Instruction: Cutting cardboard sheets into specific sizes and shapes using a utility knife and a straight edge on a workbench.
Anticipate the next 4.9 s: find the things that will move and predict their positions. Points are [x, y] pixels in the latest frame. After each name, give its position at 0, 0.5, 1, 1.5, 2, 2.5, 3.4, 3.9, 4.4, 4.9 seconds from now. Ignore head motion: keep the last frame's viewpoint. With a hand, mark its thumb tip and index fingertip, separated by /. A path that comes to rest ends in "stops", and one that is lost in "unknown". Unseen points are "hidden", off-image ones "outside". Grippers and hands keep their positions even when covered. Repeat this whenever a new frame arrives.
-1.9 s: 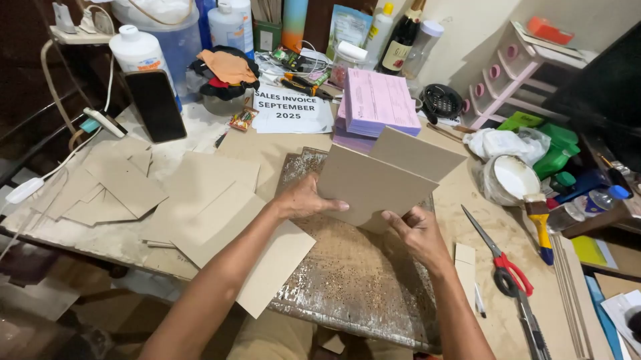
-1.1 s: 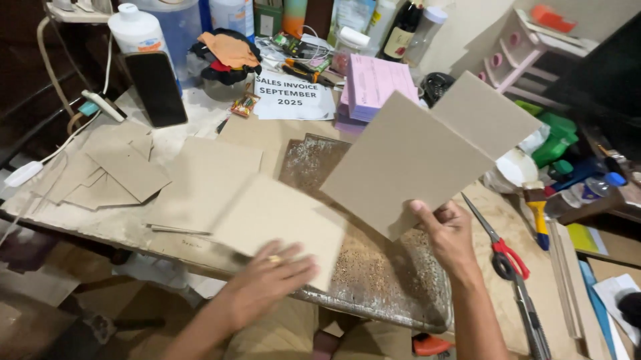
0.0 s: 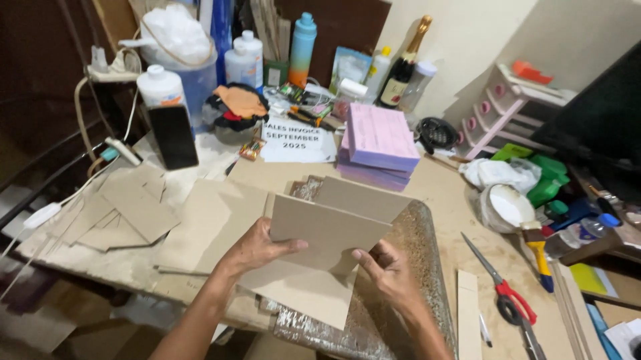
rectangular cardboard template sheet: [322, 236] [324, 235] [328, 229] [332, 231] [359, 258] [357, 262] [463, 298] [401, 251] [416, 261] [357, 231]
narrow cardboard panel: [361, 200] [360, 198] [369, 190] [376, 185] [386, 198] [377, 205] [536, 296] [472, 276] [484, 291] [419, 256]
large cardboard sheet: [306, 292] [306, 292] [306, 292] [306, 292] [306, 292] [306, 292] [285, 265] [295, 271] [244, 256] [226, 252]
left hand: [304, 248]/[281, 243] [301, 243]/[275, 230] [308, 244]/[272, 215] [307, 252]/[302, 235] [319, 255]/[317, 248] [335, 264]/[335, 254] [342, 262]/[353, 254] [315, 251]/[330, 234] [320, 276]/[324, 264] [359, 243]/[354, 243]
right hand: [358, 254]/[353, 249] [362, 255]/[361, 268] [353, 248]/[359, 267] [353, 261]/[367, 276] [390, 261]/[391, 263] [391, 264]/[390, 266] [483, 327]/[487, 309] [403, 280]/[402, 286] [416, 291]/[420, 298] [354, 256]/[352, 264]

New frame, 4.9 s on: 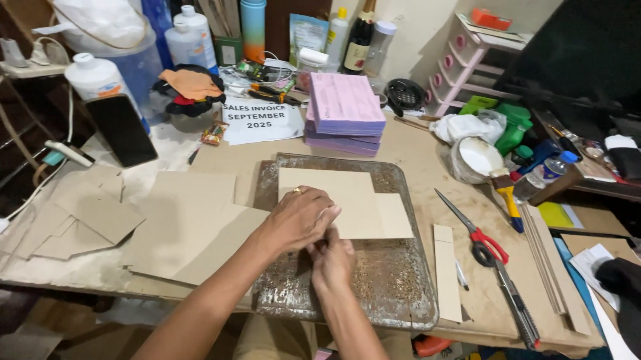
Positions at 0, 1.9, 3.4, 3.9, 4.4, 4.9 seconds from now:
rectangular cardboard template sheet: [330, 200] [310, 204] stops
narrow cardboard panel: [393, 216] [376, 210] [363, 213] stops
gray utility knife: [518, 308] [496, 272] [368, 196] [379, 245] [391, 213] [371, 196]
left hand: [332, 212]/[329, 213] [364, 226]/[357, 202] [357, 232]/[354, 202] stops
right hand: [330, 225]/[330, 233] [466, 283]/[470, 270] [376, 220]/[372, 203] [387, 279]/[386, 250] [396, 246]/[398, 221] [373, 221]/[374, 201]

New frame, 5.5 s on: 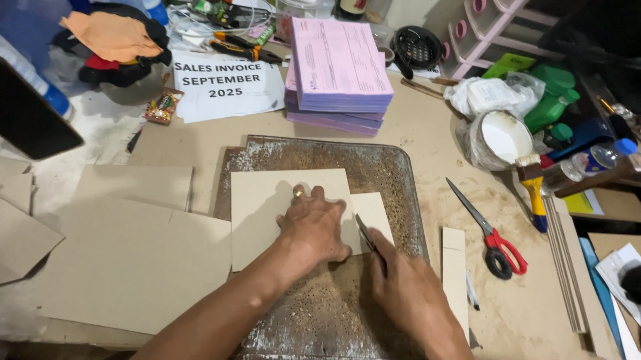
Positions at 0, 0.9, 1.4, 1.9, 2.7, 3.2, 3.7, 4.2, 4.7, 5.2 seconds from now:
rectangular cardboard template sheet: [282, 214] [282, 214] [282, 214] [282, 214] [282, 214] [282, 214] [282, 214] [282, 214] [299, 221] [324, 224]
narrow cardboard panel: [356, 225] [356, 225] [356, 225] [356, 225] [356, 225] hidden hidden hidden hidden [290, 248]
small cardboard offcut: hidden hidden hidden hidden [372, 224] [417, 247] outside stops
gray utility knife: [368, 238] [389, 237] [362, 216] [368, 239] [415, 224] [455, 268] [507, 289] [547, 305] [563, 350] [563, 350]
left hand: [342, 258]/[342, 208] [349, 259]/[339, 219] [346, 257]/[342, 210] [344, 258]/[340, 213] [339, 261]/[336, 217] [336, 226]/[337, 221] [187, 264]/[158, 240] [171, 294]/[161, 254] [251, 207]/[239, 178] [269, 222]/[251, 170]
right hand: [377, 258]/[366, 230] [390, 263]/[392, 227] [366, 235]/[371, 209] [376, 255]/[363, 232] [395, 233]/[411, 215] [419, 267]/[436, 254] [416, 209]/[402, 223] [535, 303]/[544, 300] [363, 251]/[368, 228] [387, 250]/[395, 227]

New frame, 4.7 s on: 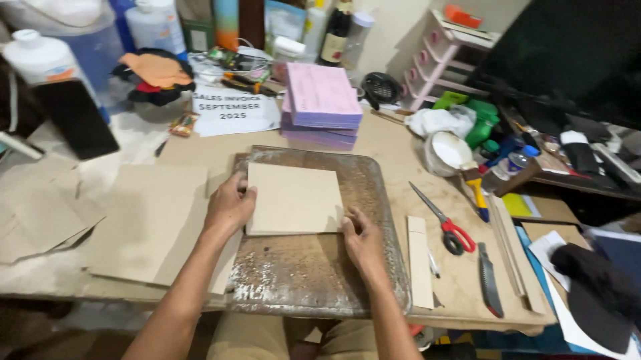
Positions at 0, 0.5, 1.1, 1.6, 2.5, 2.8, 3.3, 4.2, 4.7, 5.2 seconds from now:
rectangular cardboard template sheet: [294, 199] [314, 191] [355, 231] [337, 227] [325, 222] stops
narrow cardboard panel: hidden [286, 229] [312, 223] [288, 213] [284, 212] [284, 212] [284, 212] [289, 202] [310, 214] [358, 217]
large cardboard sheet: [165, 240] [165, 240] [165, 240] [197, 228] [370, 234] [388, 203] [374, 239] [347, 202] [359, 201] [395, 199]
left hand: [257, 192]/[246, 174] [274, 192]/[261, 158] [218, 306]/[230, 237] [183, 272]/[200, 254] [340, 288]/[333, 254] [340, 286]/[326, 242] [324, 276]/[313, 246] [308, 244]/[291, 211] [317, 213]/[309, 195] [354, 207]/[358, 198]
right hand: [344, 222]/[347, 209] [361, 218]/[368, 208] [392, 236]/[385, 225] [379, 243]/[377, 255] [410, 249]/[403, 241] [425, 232]/[427, 222] [412, 278]/[441, 309] [381, 216]/[378, 210] [388, 218]/[391, 214] [423, 224]/[421, 214]

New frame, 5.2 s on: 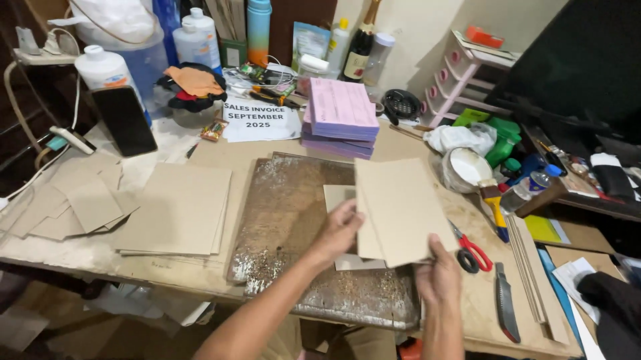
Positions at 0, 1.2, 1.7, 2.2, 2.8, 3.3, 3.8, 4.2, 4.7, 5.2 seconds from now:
rectangular cardboard template sheet: [340, 200] [340, 200] [340, 200] [340, 200] [340, 200] [244, 254] [265, 253] [258, 258] [264, 260] [262, 262]
narrow cardboard panel: [368, 225] [214, 208] [235, 209] [333, 219] stops
large cardboard sheet: [406, 210] [293, 222] [297, 224] [303, 221] [303, 221] [275, 209] [267, 205] [252, 214] stops
marked cardboard strip: [430, 272] [430, 272] [430, 272] [434, 258] [447, 263] [367, 234] [402, 230] [382, 249] stops
left hand: [364, 214]/[369, 206] [207, 230]/[177, 199] [218, 242]/[206, 211] [363, 284]/[352, 235] [363, 279]/[354, 267] [330, 267]/[325, 256] [274, 234]/[228, 181] [248, 239]/[207, 215] [260, 246]/[205, 207] [251, 237]/[207, 209]
right hand: [434, 237]/[433, 228] [333, 245]/[323, 248] [345, 274]/[344, 271] [441, 280]/[462, 266] [456, 275]/[452, 267] [376, 244]/[370, 239] [410, 235]/[409, 213] [383, 265]/[385, 239] [374, 265]/[366, 243] [374, 265]/[364, 242]

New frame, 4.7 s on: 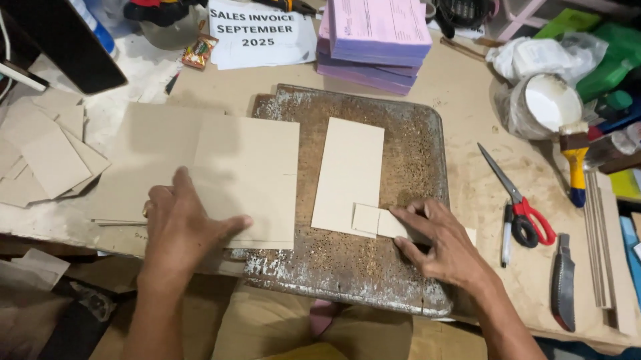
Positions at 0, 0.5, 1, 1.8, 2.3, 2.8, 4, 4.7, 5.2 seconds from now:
rectangular cardboard template sheet: [255, 245] [254, 244] [241, 246] stops
marked cardboard strip: [413, 226] [416, 225] [416, 227] [412, 271] [402, 267] [404, 267] [414, 267] stops
white pen with black cap: [506, 235] [506, 235] [506, 235] [539, 262] [446, 337] [424, 337] [400, 329] stops
left hand: [253, 221]/[180, 169] [241, 211]/[183, 171] [256, 198]/[234, 178] [352, 268]/[365, 262] [352, 265]/[364, 260] stops
right hand: [400, 242]/[392, 209] [400, 241]/[389, 210] [401, 241]/[393, 211] [538, 259]/[568, 228] [416, 345]/[429, 342] [402, 313]/[397, 302] [384, 304]/[387, 288] stops

